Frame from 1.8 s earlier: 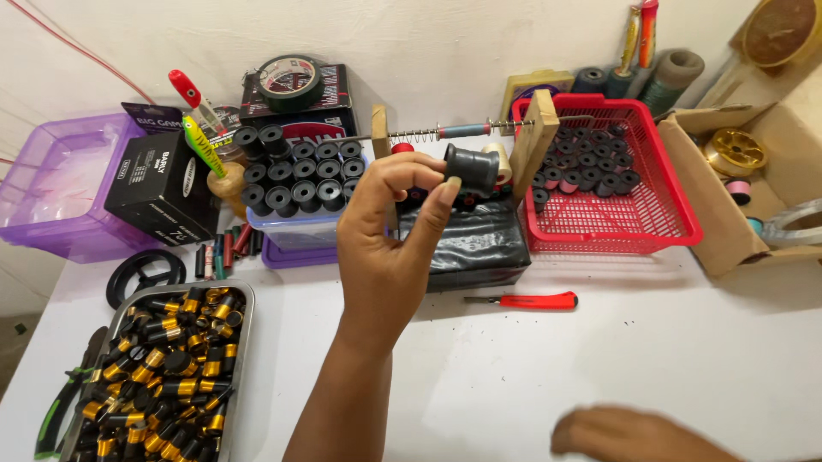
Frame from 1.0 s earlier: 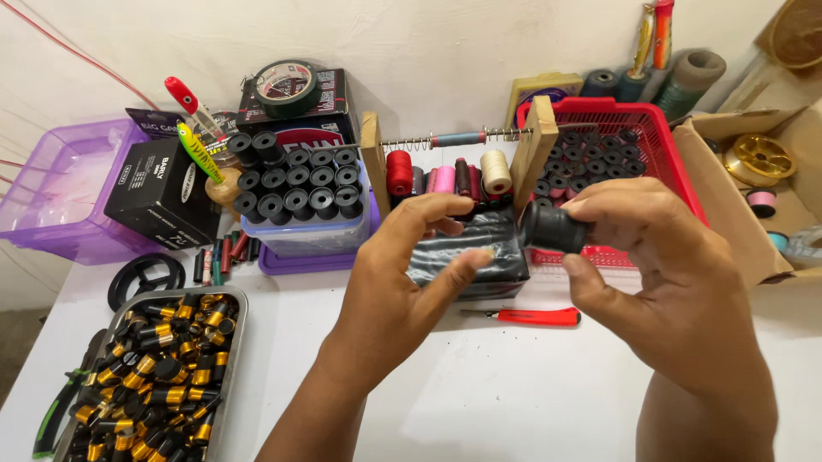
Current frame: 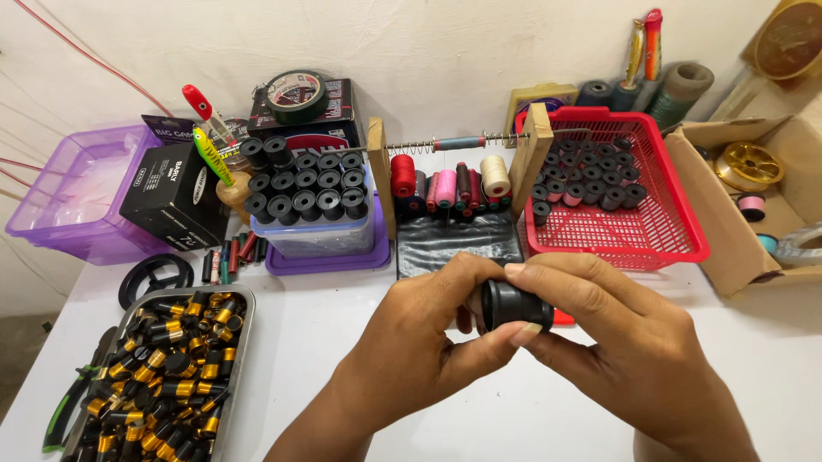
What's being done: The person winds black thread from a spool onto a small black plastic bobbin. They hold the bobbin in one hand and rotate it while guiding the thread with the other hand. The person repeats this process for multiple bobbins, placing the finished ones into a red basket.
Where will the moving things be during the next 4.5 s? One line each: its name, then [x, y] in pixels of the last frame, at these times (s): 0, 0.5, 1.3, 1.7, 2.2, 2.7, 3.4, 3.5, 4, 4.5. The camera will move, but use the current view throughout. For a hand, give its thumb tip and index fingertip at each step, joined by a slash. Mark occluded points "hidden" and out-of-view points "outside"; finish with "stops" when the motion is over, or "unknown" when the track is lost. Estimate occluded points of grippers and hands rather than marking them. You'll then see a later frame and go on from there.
small black plastic bobbin: [516, 307] [515, 300] [609, 234] [603, 231] [594, 223] [543, 223] [545, 235] [550, 231] [529, 244] [527, 246]
left hand: [523, 331]/[509, 288] [522, 323]/[511, 283] [460, 261]/[452, 255] [461, 332]/[464, 301] [471, 323]/[475, 309] [440, 212]/[450, 198] [457, 247]/[434, 229] [455, 247]/[446, 249] [434, 209]/[436, 216] [460, 238]/[463, 241]
right hand: [521, 332]/[518, 275] [514, 323]/[518, 272] [593, 263]/[623, 210] [592, 259]/[612, 212] [588, 248]/[595, 211] [541, 246]/[542, 208] [534, 246]/[529, 230] [538, 241]/[533, 226] [513, 230]/[497, 222] [502, 238]/[490, 239]

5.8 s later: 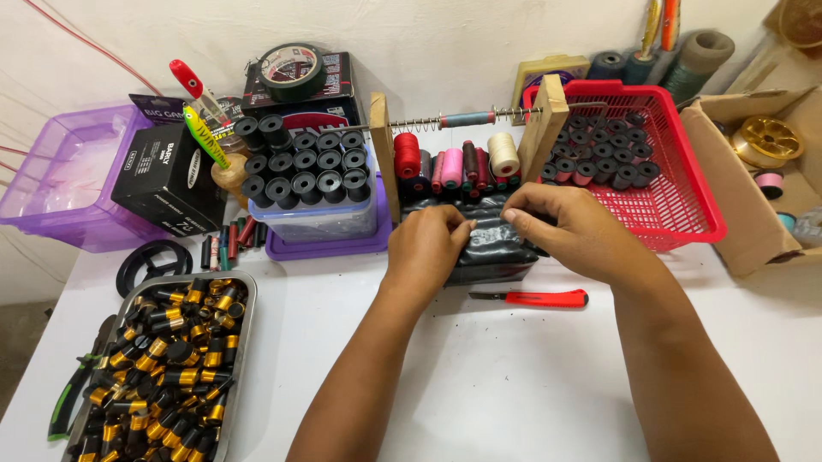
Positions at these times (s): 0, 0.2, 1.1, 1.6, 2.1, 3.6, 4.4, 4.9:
small black plastic bobbin: [537, 231] [539, 233] [530, 255] [591, 269] [605, 280] [492, 204] [486, 225] [470, 238]
thin black thread strand: hidden hidden [446, 190] [488, 239] [474, 217] hidden hidden hidden
left hand: [468, 226]/[464, 231] [476, 209]/[475, 216] [397, 153]/[404, 159] [445, 216]/[437, 228] [554, 253]/[557, 238] [470, 196]/[482, 200] [468, 204]/[476, 202] [443, 209]/[452, 215]
right hand: [512, 216]/[500, 220] [516, 217]/[503, 221] [500, 214]/[482, 232] [550, 246]/[534, 268] [561, 267]/[535, 268] [504, 220]/[496, 179] [491, 242]/[483, 210] [472, 262]/[471, 224]

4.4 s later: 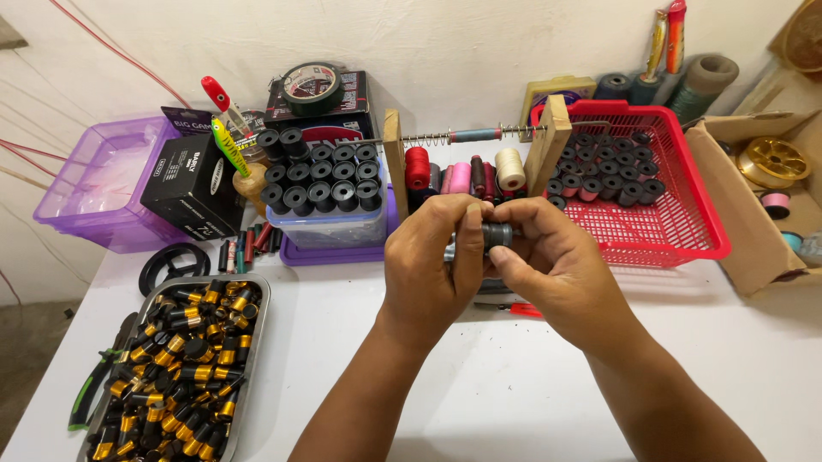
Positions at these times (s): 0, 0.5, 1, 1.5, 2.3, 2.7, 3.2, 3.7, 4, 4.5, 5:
small black plastic bobbin: [489, 236] [474, 248] [481, 241] [519, 208] [518, 206] [542, 207] [535, 217] [509, 234] [498, 238] [511, 241] [504, 244]
left hand: [472, 215]/[480, 214] [449, 219]/[457, 226] [457, 209]/[462, 214] [478, 228]/[489, 205] [507, 222]/[505, 225] [519, 199]/[516, 203] [548, 224]/[545, 235] [489, 229]/[484, 240] [476, 231]/[477, 239] [498, 239]/[501, 250] [486, 222]/[489, 235]
right hand: [494, 253]/[487, 222] [476, 272]/[476, 235] [487, 262]/[484, 222] [531, 224]/[524, 190] [538, 201]/[518, 186] [561, 214]/[543, 186] [554, 235]/[542, 205] [526, 259]/[516, 216] [510, 261]/[503, 221] [518, 265]/[516, 223] [522, 269]/[521, 226]

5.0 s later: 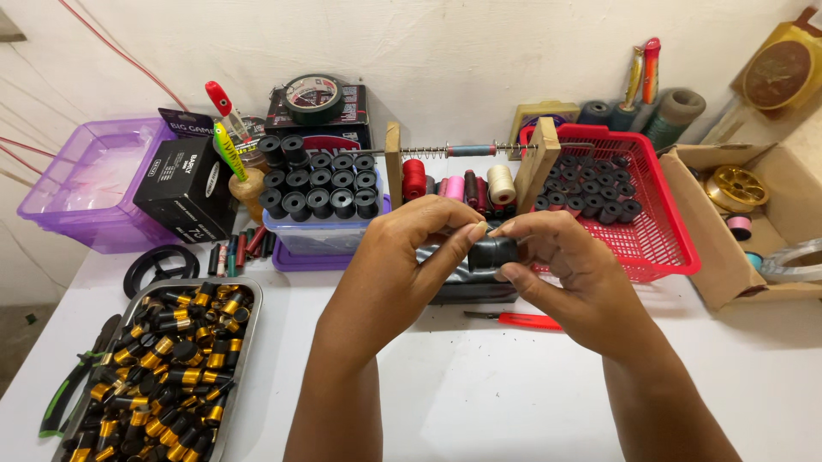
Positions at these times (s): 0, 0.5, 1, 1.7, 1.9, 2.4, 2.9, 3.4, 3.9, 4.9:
small black plastic bobbin: [493, 253] [486, 252] [492, 257] [497, 285] [508, 290] [579, 209] [557, 210] [535, 223] [574, 194] [521, 247]
thin black thread strand: hidden hidden hidden hidden hidden [486, 223] [477, 222] [468, 222] [459, 221] hidden
left hand: [480, 230]/[482, 243] [474, 226]/[479, 241] [481, 230]/[483, 243] [492, 235]/[483, 253] [505, 236]/[497, 253] [544, 263]/[539, 271] [539, 272]/[532, 271] [495, 248]/[488, 245] [504, 275]/[500, 274] [506, 247]/[507, 251]
right hand: [509, 277]/[510, 237] [510, 267]/[495, 255] [493, 279]/[496, 256] [503, 306]/[505, 282] [518, 318]/[523, 287] [592, 225]/[599, 201] [565, 227]/[567, 202] [536, 244]/[538, 218] [588, 203]/[588, 183] [507, 253]/[507, 232]

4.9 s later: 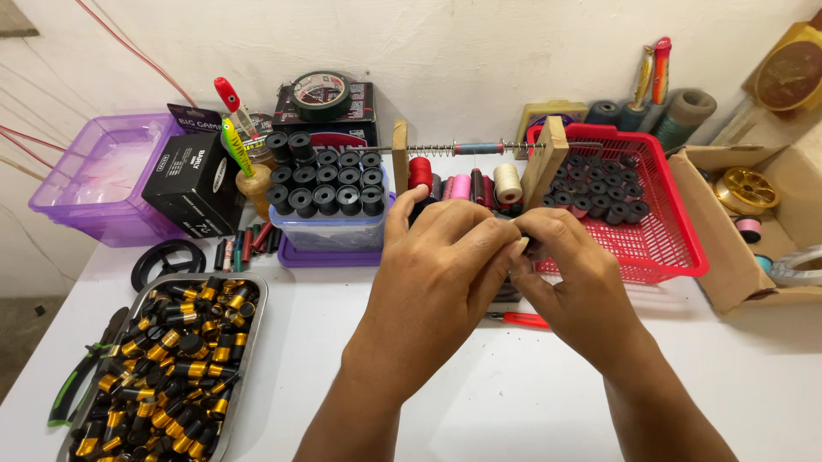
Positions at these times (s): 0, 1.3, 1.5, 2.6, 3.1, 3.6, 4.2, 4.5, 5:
small black plastic bobbin: [527, 246] [488, 260] [473, 288] [558, 304] [612, 198] [542, 223] [521, 255] [505, 272] [505, 280]
left hand: [512, 245]/[512, 250] [478, 225]/[473, 235] [473, 229]/[467, 242] [515, 248]/[519, 262] [550, 319]/[548, 296] [534, 296]/[532, 303] [506, 245]/[503, 252] [500, 225]/[496, 236] [507, 231]/[499, 241]
right hand: [513, 252]/[513, 231] [483, 284]/[479, 262] [484, 311]/[479, 287] [562, 342]/[594, 313] [629, 213]/[635, 193] [548, 241]/[547, 214] [516, 271]/[509, 246] [514, 287]/[507, 260] [523, 295]/[515, 271]

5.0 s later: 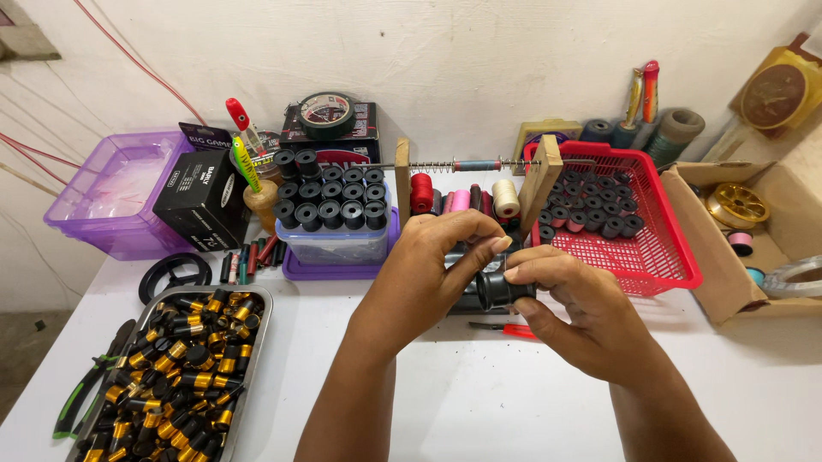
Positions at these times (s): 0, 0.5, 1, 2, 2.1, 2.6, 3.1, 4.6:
small black plastic bobbin: [505, 290] [558, 242] [538, 244] [533, 230] [539, 234] [561, 247] [556, 250] [577, 347]
left hand: [506, 242]/[499, 253] [534, 267]/[514, 276] [531, 274]/[530, 276] [508, 216]/[516, 220] [522, 219]/[530, 222] [541, 229]/[547, 234] [533, 231]/[539, 234] [551, 261]/[517, 279]
right hand: [522, 305]/[514, 281] [570, 262]/[570, 234] [551, 252]/[542, 233] [513, 273]/[549, 204] [508, 253]/[550, 200] [543, 223]/[558, 201] [530, 228]/[550, 209] [595, 359]/[571, 322]

